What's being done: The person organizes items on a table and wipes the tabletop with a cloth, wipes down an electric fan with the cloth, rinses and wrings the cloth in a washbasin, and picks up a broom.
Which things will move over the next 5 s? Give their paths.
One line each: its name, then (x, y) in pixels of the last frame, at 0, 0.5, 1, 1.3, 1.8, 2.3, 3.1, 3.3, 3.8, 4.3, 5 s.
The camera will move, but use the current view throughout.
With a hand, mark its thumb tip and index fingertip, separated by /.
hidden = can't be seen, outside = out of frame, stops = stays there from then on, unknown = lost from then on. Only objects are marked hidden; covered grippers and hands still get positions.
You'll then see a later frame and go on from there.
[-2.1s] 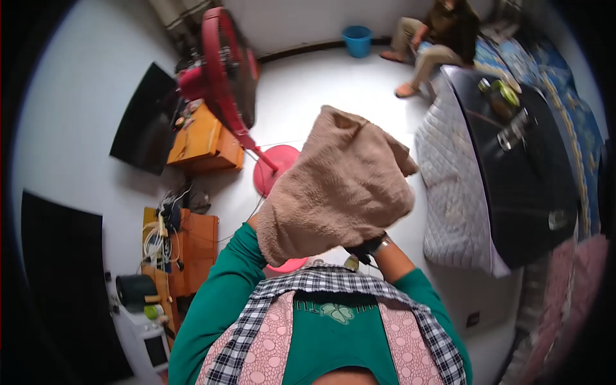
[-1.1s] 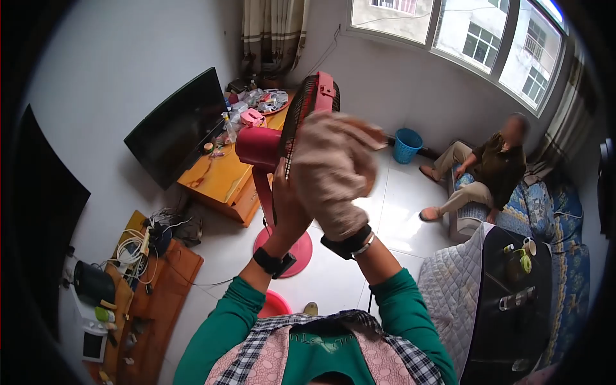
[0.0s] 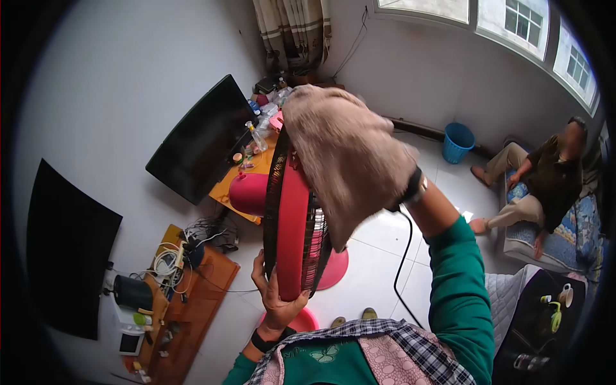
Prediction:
beige cloth: (346, 154) (344, 143) (354, 127) (353, 149) (346, 224) (349, 285) (392, 248) (392, 261) (353, 325) (335, 347) (307, 327)
left hand: (305, 288)/(279, 259) (307, 293)/(277, 264) (287, 300)/(253, 273) (276, 305)/(236, 284) (274, 308)/(235, 287) (273, 304)/(235, 273) (280, 297)/(247, 264) (273, 298)/(239, 270) (242, 299)/(212, 264) (309, 211)/(292, 149) (332, 234)/(323, 172)
right hand: (324, 146)/(309, 130) (319, 144)/(304, 131) (328, 117)/(316, 108) (335, 130)/(328, 119) (335, 206)/(329, 205) (350, 259)/(341, 252) (394, 232)/(384, 228) (396, 255)/(389, 250) (360, 302)/(353, 310) (280, 334)/(287, 316) (300, 313)/(301, 304)

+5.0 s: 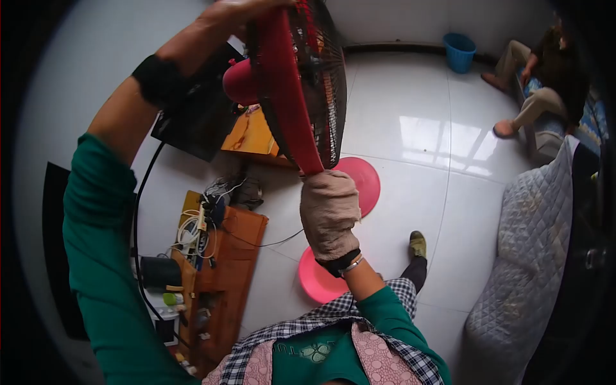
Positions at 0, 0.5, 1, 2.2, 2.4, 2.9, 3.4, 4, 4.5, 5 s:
beige cloth: (329, 210) (359, 183) (350, 179) (360, 136) (358, 188) (366, 211) (386, 250) (370, 266) (338, 297) (437, 276)
left hand: outside outside outside (74, 282)/(54, 188) (63, 286)/(68, 233) (83, 93)/(93, 89) (209, 316)/(207, 308) (288, 384)/(283, 377) outside/(311, 384) (297, 317)/(299, 306)
right hand: (315, 189)/(314, 175) (334, 175)/(338, 160) (327, 158)/(327, 145) (354, 132)/(357, 128) (339, 182)/(339, 171) (356, 209)/(348, 211) (374, 248)/(372, 247) (372, 278)/(371, 273) (332, 310)/(333, 299) (415, 279)/(427, 257)

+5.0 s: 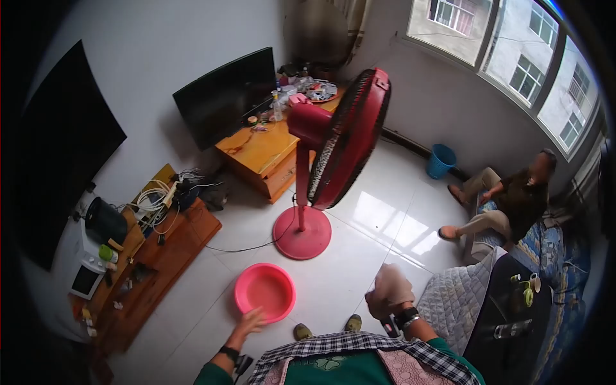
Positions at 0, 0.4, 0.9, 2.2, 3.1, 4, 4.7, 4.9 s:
beige cloth: (390, 291) (348, 295) (294, 321) (372, 296) (358, 278) (310, 317) (288, 330) (298, 316)
left hand: (262, 311)/(260, 305) (359, 280)/(368, 277) (289, 317)/(291, 316) (385, 270)/(388, 265) (389, 262)/(393, 259) (323, 319)/(331, 316) (281, 334)/(288, 330) (256, 355)/(261, 353)
right hand: (376, 290)/(386, 279) (366, 290)/(359, 274) (410, 317)/(410, 321) (441, 275)/(433, 265) (450, 270)/(441, 264) (361, 300)/(350, 292) (289, 329)/(282, 318) (275, 319)/(273, 311)

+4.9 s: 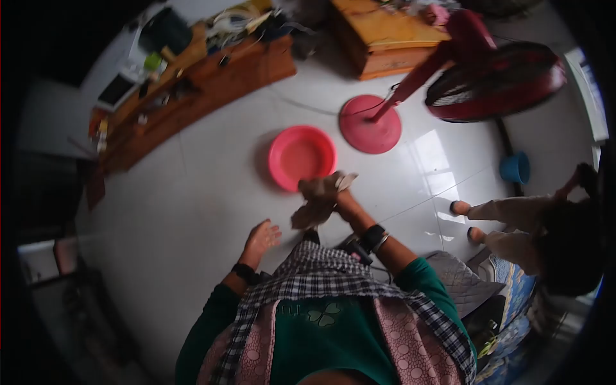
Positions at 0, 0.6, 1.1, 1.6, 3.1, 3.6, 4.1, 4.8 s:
beige cloth: (321, 199) (304, 162) (304, 162) (304, 162) (304, 162) (304, 162) hidden hidden
left hand: (264, 221)/(269, 220) (224, 244)/(230, 245) (202, 166)/(203, 160) (205, 32)/outside unknown
right hand: (319, 193)/(320, 183) (268, 188)/(271, 180) (335, 158)/(333, 155) (332, 167)/(330, 168) unknown

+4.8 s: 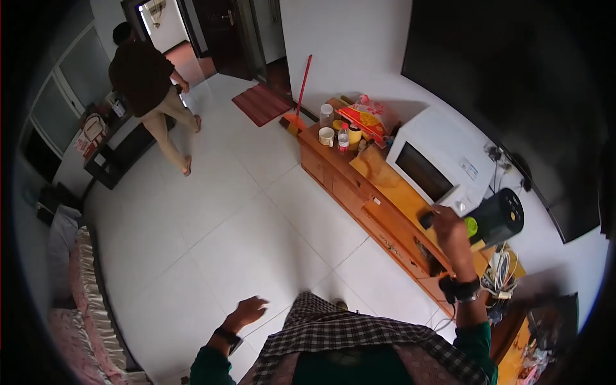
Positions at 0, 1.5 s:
left hand: (264, 307)/(267, 301) (213, 117)/(213, 120)
right hand: (437, 219)/(436, 207) (309, 77)/(311, 78)

